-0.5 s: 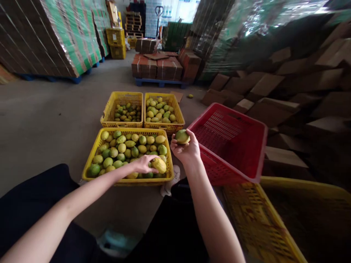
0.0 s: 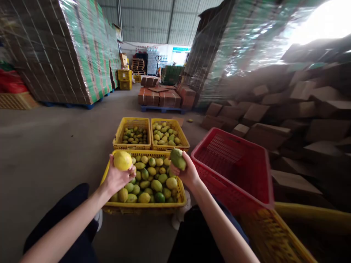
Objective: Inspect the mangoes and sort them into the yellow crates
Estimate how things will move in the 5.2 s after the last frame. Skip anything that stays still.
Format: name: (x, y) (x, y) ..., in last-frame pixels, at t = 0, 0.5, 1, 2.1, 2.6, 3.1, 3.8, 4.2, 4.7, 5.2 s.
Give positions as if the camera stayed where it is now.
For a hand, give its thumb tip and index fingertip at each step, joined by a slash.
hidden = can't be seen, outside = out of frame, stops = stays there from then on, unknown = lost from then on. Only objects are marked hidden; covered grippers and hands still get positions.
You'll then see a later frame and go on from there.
green mango: (178, 159) (160, 165) (150, 165) (154, 169) (154, 167) (151, 171) (147, 164) (148, 164) hidden hidden
round yellow mango: (122, 161) (133, 170) (136, 166) (141, 171) (139, 168) (139, 174) (132, 165) (130, 168) (138, 173) (137, 171)
left hand: (113, 152)/(129, 159) (130, 156)/(135, 159) (132, 154)/(137, 160) (137, 158)/(142, 162) (135, 156)/(140, 160) (136, 159)/(141, 165) (125, 157)/(130, 156) (124, 158)/(131, 156) (134, 160)/(139, 161) unknown
right hand: (180, 151)/(172, 161) (165, 157)/(155, 162) (154, 154)/(149, 158) (157, 155)/(152, 162) (158, 153)/(152, 161) (157, 159)/(150, 164) (151, 155)/(149, 159) (153, 156)/(150, 155) (133, 171)/(133, 166) (128, 178)/(135, 163)

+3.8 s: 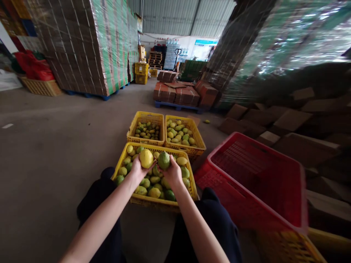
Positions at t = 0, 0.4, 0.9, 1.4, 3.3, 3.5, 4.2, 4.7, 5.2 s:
green mango: (164, 161) (165, 160) hidden hidden (149, 165) (149, 164) (151, 163) (151, 166) (147, 156)
round yellow mango: (146, 159) (144, 161) (152, 167) (152, 166) (162, 168) (160, 169) (163, 166) (164, 168) (160, 165)
left hand: (141, 150)/(146, 150) (140, 151)/(147, 150) (150, 155)/(154, 156) unknown
right hand: (169, 152)/(166, 155) (171, 153)/(167, 152) (150, 165)/(149, 160) (144, 171)/(152, 157) (166, 158)/(162, 160) (164, 158)/(162, 160) (173, 155)/(161, 160) (173, 156)/(161, 161) (164, 154)/(159, 157)

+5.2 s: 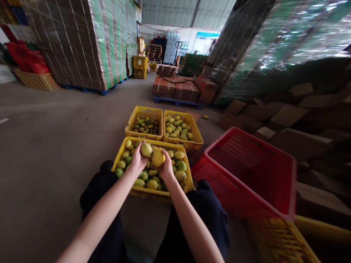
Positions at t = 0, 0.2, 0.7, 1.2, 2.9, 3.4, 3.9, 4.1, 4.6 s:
green mango: (146, 150) (146, 149) (146, 160) (147, 153) hidden hidden hidden hidden hidden
round yellow mango: (158, 158) (163, 155) (170, 162) (165, 160) (150, 225) hidden hidden hidden hidden
left hand: (143, 141)/(147, 141) (143, 140)/(149, 139) (146, 146)/(152, 150) (144, 145)/(148, 140) (125, 181)/(125, 177) (126, 181)/(126, 177) (127, 181)/(126, 179) (138, 179)/(136, 178) (144, 178)/(141, 174)
right hand: (162, 148)/(158, 151) (166, 147)/(161, 149) (177, 150)/(166, 150) (169, 150)/(162, 149) (140, 210)/(144, 211) unknown

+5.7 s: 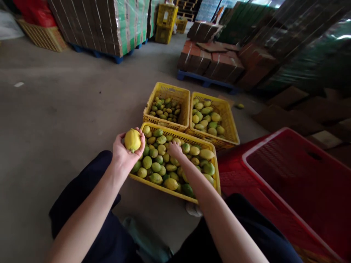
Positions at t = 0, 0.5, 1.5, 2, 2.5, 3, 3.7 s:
small yellow mango: (132, 140) (129, 141) (196, 152) (187, 140) (203, 150) (189, 150) (179, 151)
large oblong yellow mango: hidden hidden (211, 156) (208, 156) (223, 153) (210, 159) (201, 156)
left hand: (128, 133)/(134, 127) (125, 135)/(131, 128) (205, 151)/(205, 145) (187, 130)/(186, 131) (211, 165)/(205, 142) (190, 142)/(187, 145) (179, 141)/(184, 141)
right hand: (168, 150)/(169, 145) (171, 158)/(174, 155) (204, 161)/(210, 148) (204, 161)/(208, 151) (215, 157)/(226, 145) (217, 152)/(207, 151) (209, 152)/(202, 149)

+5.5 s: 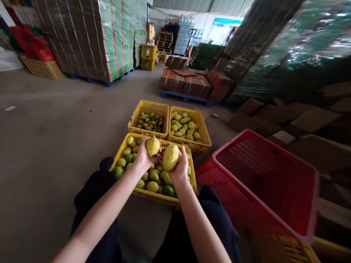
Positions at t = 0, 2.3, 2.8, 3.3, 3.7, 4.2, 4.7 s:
large oblong yellow mango: (171, 157) (163, 194) hidden hidden hidden hidden hidden
left hand: (150, 137)/(157, 139) (138, 192)/(136, 188) (141, 184)/(140, 177) (144, 184)/(151, 185) (140, 181)/(139, 179) (135, 181)/(133, 178) (137, 181)/(134, 176)
right hand: (180, 143)/(169, 145) (163, 182)/(157, 185) unknown

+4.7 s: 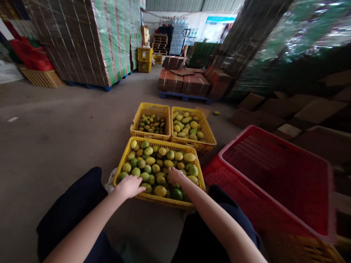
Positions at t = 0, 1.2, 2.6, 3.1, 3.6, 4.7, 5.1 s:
yellow-green mango: hidden (207, 171) (190, 168) (184, 170) (187, 169) (181, 156) (178, 163)
pale green-yellow mango: hidden hidden hidden hidden (159, 164) (149, 147) (161, 160)
left hand: (144, 187)/(140, 182) (158, 184)/(156, 182) (159, 186)/(161, 177) (151, 188)/(155, 182) (158, 163)/(159, 163) (140, 141)/(150, 137) (156, 145)/(165, 153)
right hand: (160, 170)/(161, 168) (207, 168)/(202, 158) (193, 161)/(189, 158) (187, 163)/(183, 161) (189, 162)/(185, 160) (183, 143)/(180, 147) (183, 149)/(178, 156)

